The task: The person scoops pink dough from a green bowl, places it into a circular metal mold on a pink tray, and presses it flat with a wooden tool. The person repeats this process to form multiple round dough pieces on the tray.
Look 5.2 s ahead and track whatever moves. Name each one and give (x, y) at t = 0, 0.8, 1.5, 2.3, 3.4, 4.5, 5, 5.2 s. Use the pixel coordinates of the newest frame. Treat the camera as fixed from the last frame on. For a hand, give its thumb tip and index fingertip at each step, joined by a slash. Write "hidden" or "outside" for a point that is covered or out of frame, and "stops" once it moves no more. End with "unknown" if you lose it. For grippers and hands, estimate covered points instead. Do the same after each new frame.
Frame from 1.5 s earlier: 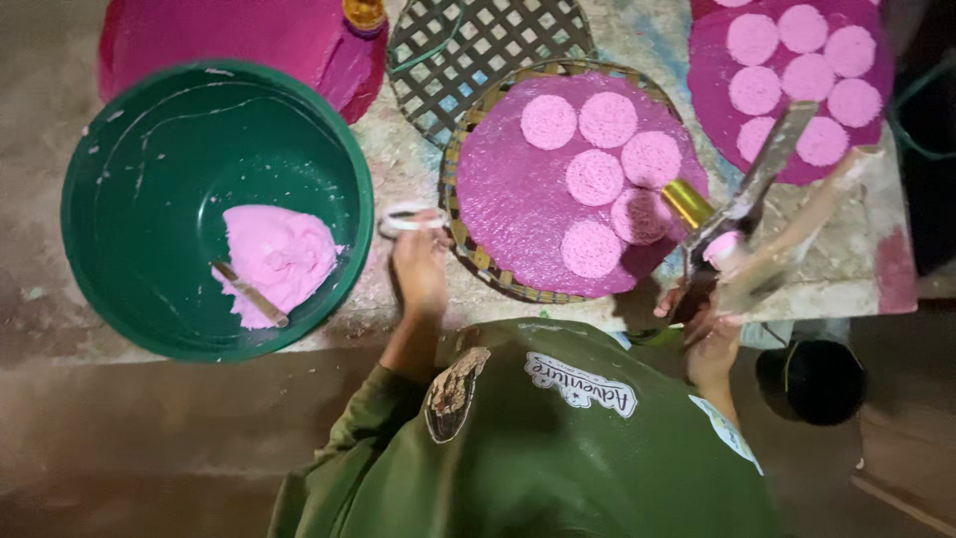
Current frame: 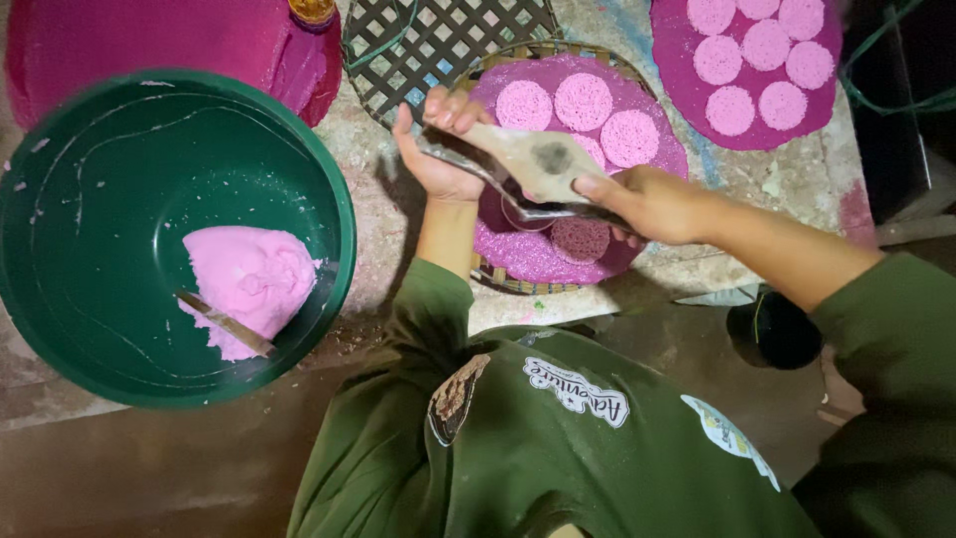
wooden dough press with brass tube: (535, 167) (524, 166) (544, 156) (769, 220) (368, 475) outside outside outside
white ring mold: (529, 205) (529, 205) (529, 205) (513, 176) (489, 149) stops
metal spatula knife: (226, 323) (226, 323) (226, 323) (226, 323) (226, 323) (185, 295) (245, 291) (273, 317)
lump of pink dough: (248, 284) (248, 284) (248, 284) (248, 284) (248, 284) (190, 290) (182, 298) (137, 323)
left hand: (399, 107)/(429, 120) (405, 103)/(426, 115) (432, 89)/(454, 106) (518, 218)/(497, 126) (355, 424)/(374, 400) (60, 323)/(30, 316) (40, 329)/outside (14, 327)/outside
right hand: (583, 183)/(618, 234) (560, 188)/(584, 204) (580, 177)/(602, 188) (784, 279)/(723, 264) (410, 492)/(433, 426) (192, 315)/(179, 299) (264, 298)/(246, 299) (284, 316)/(251, 324)

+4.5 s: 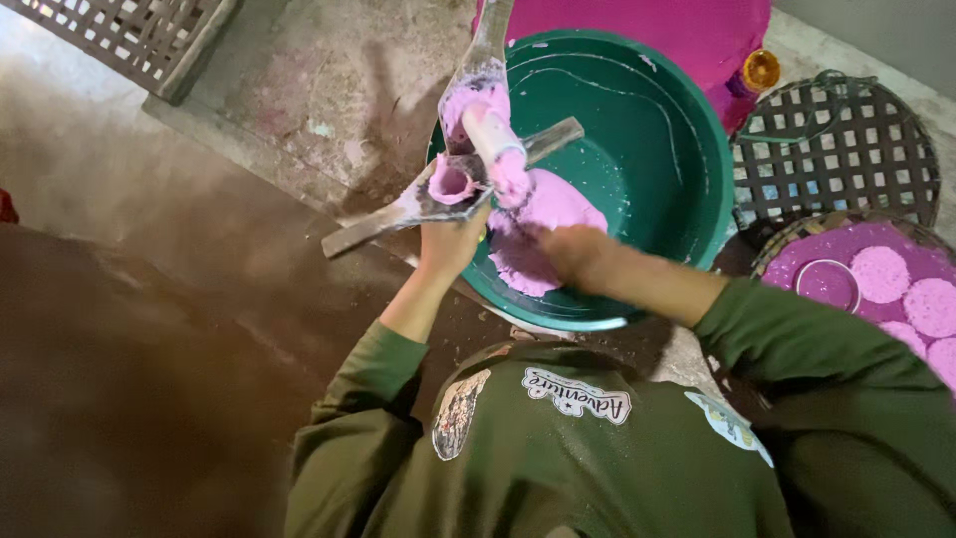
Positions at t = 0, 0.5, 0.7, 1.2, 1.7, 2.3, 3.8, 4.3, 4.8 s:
wooden dough press with brass tube: (466, 157) (454, 164) (460, 162) (554, 211) (512, 198) (507, 188) (447, 121) (461, 139) (420, 149)
metal spatula knife: (530, 232) (571, 261) (613, 310) (639, 220) (603, 233) (601, 216) (542, 169) (585, 158) (570, 152)
lump of pink dough: (541, 232) (542, 236) (544, 242) (511, 244) stops
left hand: (486, 199)/(476, 181) (482, 197)/(456, 157) (489, 189)/(463, 152) (570, 241)/(570, 170) (533, 226)/(521, 194) (524, 219)/(520, 147) (471, 164)/(443, 119) (450, 201)/(456, 175) (397, 219)/(421, 161)
right hand: (539, 255)/(532, 233) (603, 286)/(578, 272) (657, 328)/(612, 307) (693, 244)/(681, 240) (729, 264)/(710, 246) (705, 264)/(687, 245) (555, 217)/(550, 175) (614, 209)/(600, 167) (598, 198)/(595, 156)

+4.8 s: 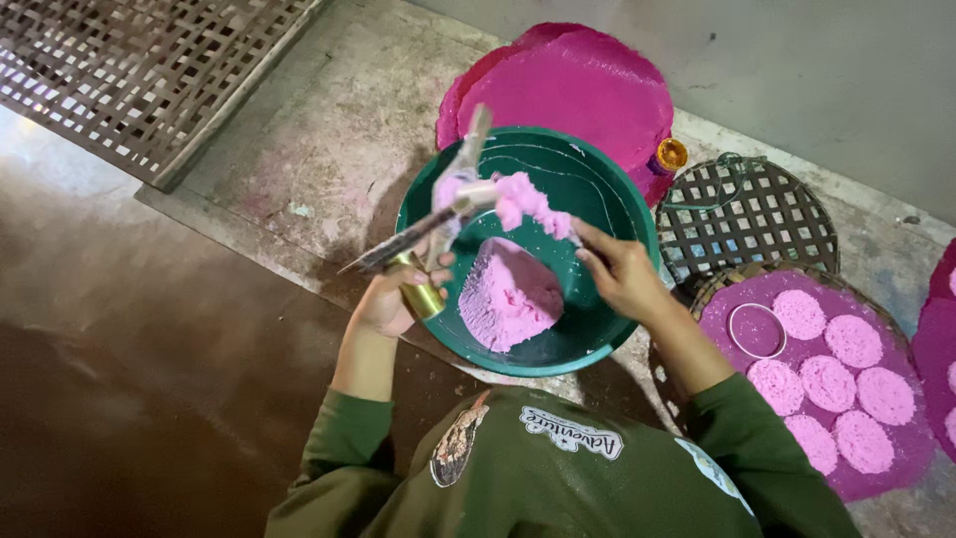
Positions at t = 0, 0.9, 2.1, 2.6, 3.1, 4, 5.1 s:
wooden dough press with brass tube: (441, 221) (679, 386) (896, 465) (804, 407) (759, 340) (729, 323) (761, 332)
metal spatula knife: (553, 223) (494, 322) stops
left hand: (423, 277)/(440, 231) (690, 417)/(695, 380) (671, 351)/(696, 332) (756, 311)/(766, 292) (715, 244)/(721, 254) (693, 233)/(699, 246) (720, 267)/(722, 275)
right hand: (583, 255)/(576, 223) (804, 431)/(818, 414) (899, 537)/(850, 482) (876, 487)/(791, 487) (832, 366)/(823, 427) (786, 354)/(786, 369) (823, 376)/(800, 373)

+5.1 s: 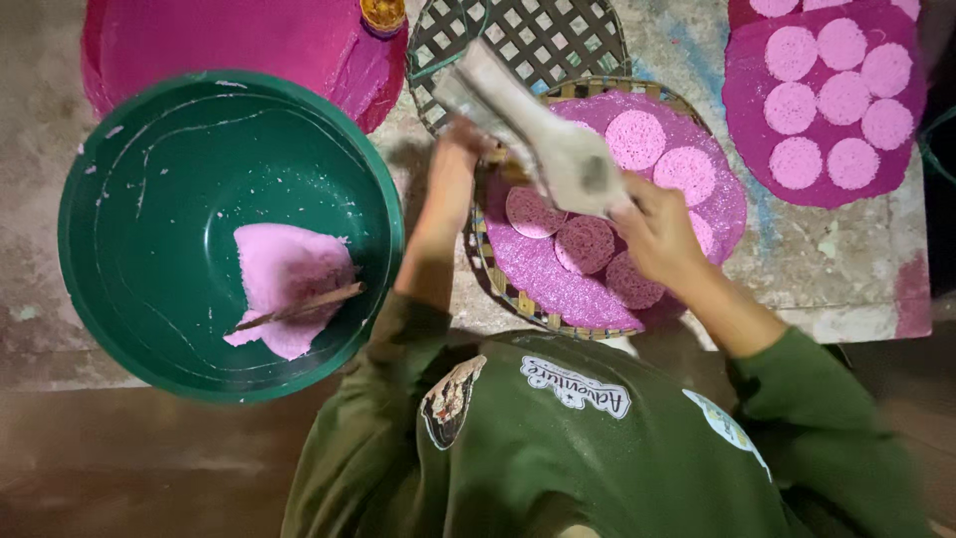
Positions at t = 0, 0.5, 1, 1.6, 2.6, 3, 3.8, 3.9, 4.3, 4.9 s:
wooden dough press with brass tube: (568, 161) (692, 109) (473, 24) (465, 33) (465, 33) (465, 33) (469, 3) outside (516, 14) (799, 178)
white ring mold: (536, 208) (517, 198) (430, 296) hidden hidden (438, 279) stops
pink mesh mat with dough rounds: (615, 206) (615, 206) (615, 206) (601, 219) (778, 219) (829, 217) (819, 194) stops
plain pink mesh mat: (239, 37) (239, 37) (239, 37) (239, 37) (239, 37) (239, 37) (239, 37) (239, 37) outside outside
left hand: (477, 117)/(492, 122) (526, 240)/(494, 154) (453, 321)/(427, 273) (497, 200)/(487, 181) (745, 138)/(729, 127) (813, 129)/(817, 93) (328, 71)/(321, 45) (335, 24)/(328, 7) (346, 38)/(341, 17) outside
right hand: (611, 202)/(603, 199) (710, 165)/(662, 190) (462, 52)/(499, 34) (748, 184)/(772, 162) outside outside (436, 73)/outside (445, 70)/outside (504, 83)/outside (760, 277)/(839, 230)

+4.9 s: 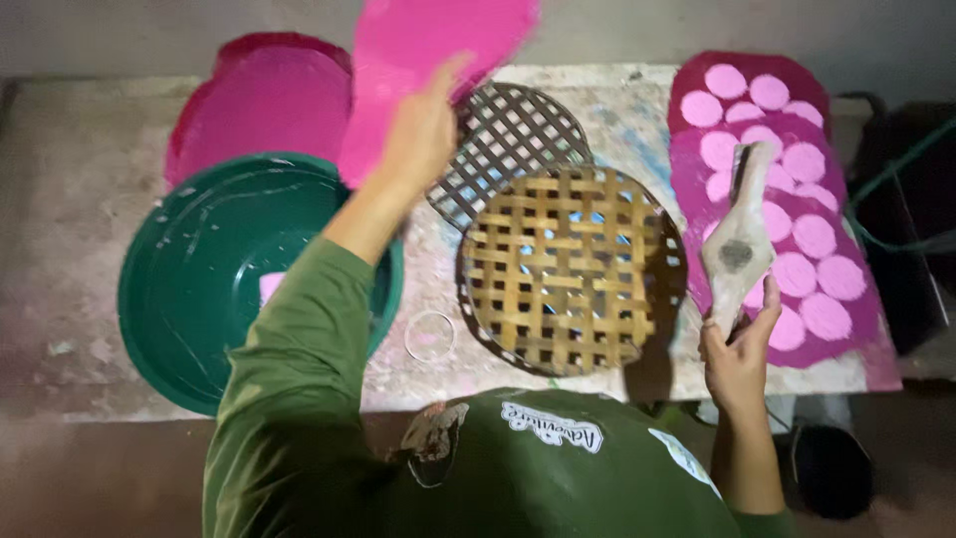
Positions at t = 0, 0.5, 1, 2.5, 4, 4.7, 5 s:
wooden dough press with brass tube: (738, 247) (825, 301) (781, 261) (423, 489) (208, 301) (276, 282) (244, 295)
metal spatula knife: (321, 333) (321, 333) (321, 333) (321, 333) (285, 315) (191, 274) (191, 291)
plain pink mesh mat: (426, 60) (561, 250) (573, 250) (553, 240) stops
lump of pink dough: (272, 290) (272, 290) (272, 290) (272, 290) (234, 323) outside outside
left hand: (448, 105)/(463, 53) (579, 333)/(612, 305) (551, 324)/(539, 297) (386, 488)/(384, 470) (184, 313)/(135, 298) (248, 312)/(202, 269) (220, 314)/(202, 293)
right hand: (710, 325)/(768, 281) (788, 376)/(856, 337) (746, 332)/(790, 303) (482, 471)/(498, 443) (331, 313)/(316, 308) (257, 260)/(243, 253) (282, 270)/(263, 268)

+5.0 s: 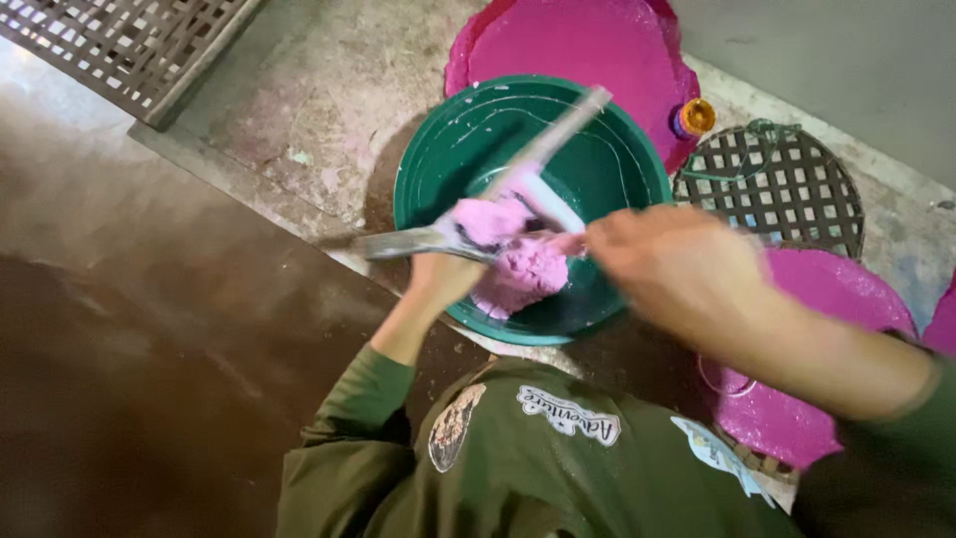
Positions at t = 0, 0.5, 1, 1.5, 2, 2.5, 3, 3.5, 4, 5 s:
wooden dough press with brass tube: (481, 221) (496, 226) (479, 209) (500, 211) (487, 215) (464, 206) (449, 182) (444, 152) (497, 177) (853, 432)
metal spatula knife: (565, 239) (545, 242) (550, 227) (577, 216) (562, 232) (510, 204) (466, 165) (497, 205) (556, 186) (575, 335)
left hand: (496, 242)/(495, 216) (513, 241)/(520, 204) (495, 225)/(491, 200) (525, 242)/(531, 198) (498, 238)/(503, 182) (483, 213)/(486, 174) (470, 185)/(447, 155) (456, 174)/(437, 145) (504, 240)/(513, 219) (808, 468)/(829, 424)
right hand: (629, 258)/(607, 244) (582, 251)/(563, 226) (602, 244)/(593, 233) (555, 239)/(546, 220) (530, 244)/(525, 222) (563, 226)/(551, 205) (530, 228)/(507, 176) (526, 228)/(511, 196) (549, 233)/(554, 176) outside/(929, 442)

